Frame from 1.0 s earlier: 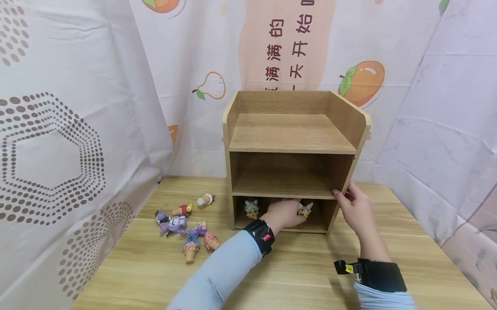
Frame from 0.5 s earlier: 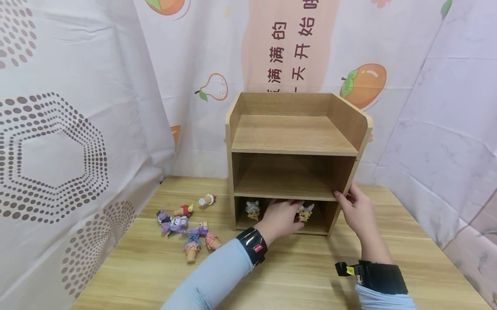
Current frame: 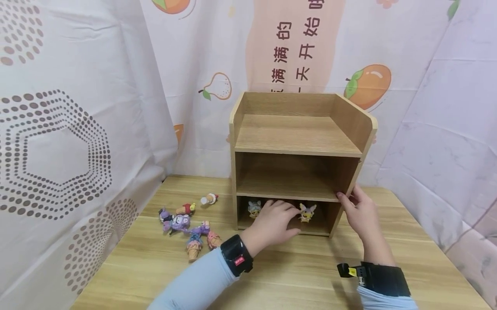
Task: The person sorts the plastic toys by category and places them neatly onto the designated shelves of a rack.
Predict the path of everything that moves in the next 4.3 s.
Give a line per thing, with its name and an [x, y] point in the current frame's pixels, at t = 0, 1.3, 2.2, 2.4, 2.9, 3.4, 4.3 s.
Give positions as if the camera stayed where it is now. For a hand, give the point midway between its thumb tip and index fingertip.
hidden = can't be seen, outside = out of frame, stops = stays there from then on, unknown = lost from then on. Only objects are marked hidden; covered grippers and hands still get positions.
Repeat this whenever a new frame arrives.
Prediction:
left hand: [305, 223] [256, 212] [202, 191] [196, 191] [188, 196] [184, 207] [191, 206]

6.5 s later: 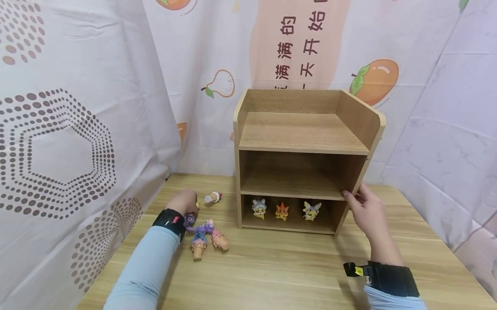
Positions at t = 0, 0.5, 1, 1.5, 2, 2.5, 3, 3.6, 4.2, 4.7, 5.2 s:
green alien figurine in red outfit: [197, 206] [196, 204] [194, 201] [196, 198] [198, 196] [205, 196] [213, 198] [226, 204] [241, 212] [258, 201] [264, 185]
left hand: [197, 211] [198, 209] [198, 204] [201, 201] [205, 197] [211, 197] [218, 199] [231, 204] [246, 214] [261, 201] [267, 185]

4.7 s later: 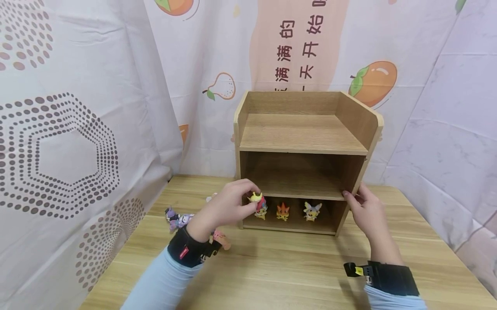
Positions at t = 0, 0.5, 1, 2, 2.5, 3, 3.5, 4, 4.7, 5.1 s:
green alien figurine in red outfit: [258, 201] [264, 184] [267, 177] [269, 175] hidden hidden hidden hidden [260, 171] [260, 171]
left hand: [261, 200] [267, 185] [272, 177] [271, 175] [271, 170] [269, 171] [269, 169] [271, 167] [266, 170] [257, 174]

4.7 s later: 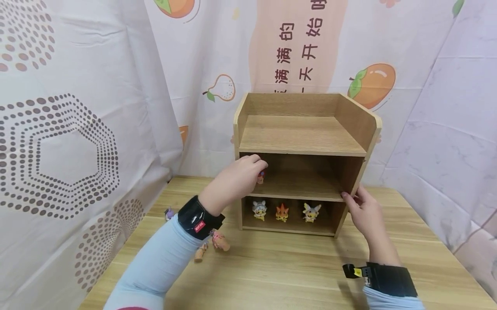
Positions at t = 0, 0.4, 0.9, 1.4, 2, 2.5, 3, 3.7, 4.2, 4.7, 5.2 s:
blue ice-cream cone figurine: [201, 251] [201, 251] [201, 251] [201, 251] [201, 251] [201, 251] [201, 251] [198, 244] [197, 244] [197, 239] [198, 237]
left hand: [266, 171] [256, 175] [237, 182] [220, 192] [210, 212] [208, 225] [207, 235] [211, 237] [210, 238] [208, 233] [207, 229]

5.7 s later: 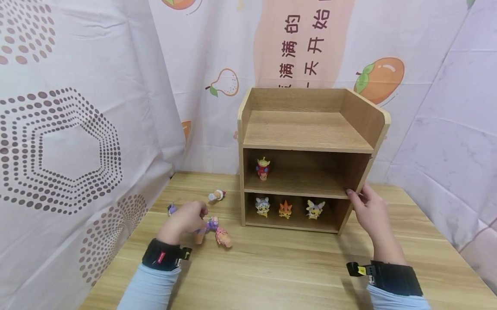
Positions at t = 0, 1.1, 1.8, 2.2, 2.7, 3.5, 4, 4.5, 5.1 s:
blue ice-cream cone figurine: [200, 234] [205, 231] [205, 226] [209, 219] [216, 211] [226, 208] [240, 207] [252, 201] [263, 193]
left hand: [209, 223] [212, 225] [213, 227] [217, 218] [225, 211] [235, 209] [247, 204] [260, 199] [272, 192]

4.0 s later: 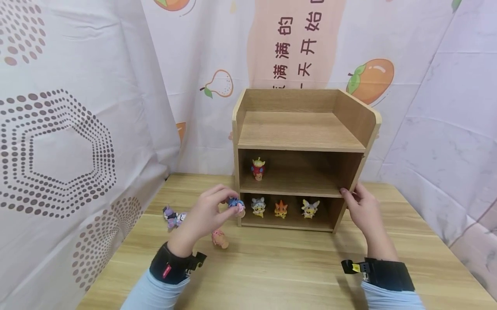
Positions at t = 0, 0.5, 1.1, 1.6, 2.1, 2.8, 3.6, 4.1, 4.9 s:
blue ice-cream cone figurine: [236, 207] [248, 201] [259, 192] [266, 186] [272, 180] [277, 172] [277, 169] [276, 168] [280, 170]
left hand: [243, 204] [256, 199] [267, 192] [274, 184] [280, 177] [287, 169] [286, 165] [283, 165] [288, 165]

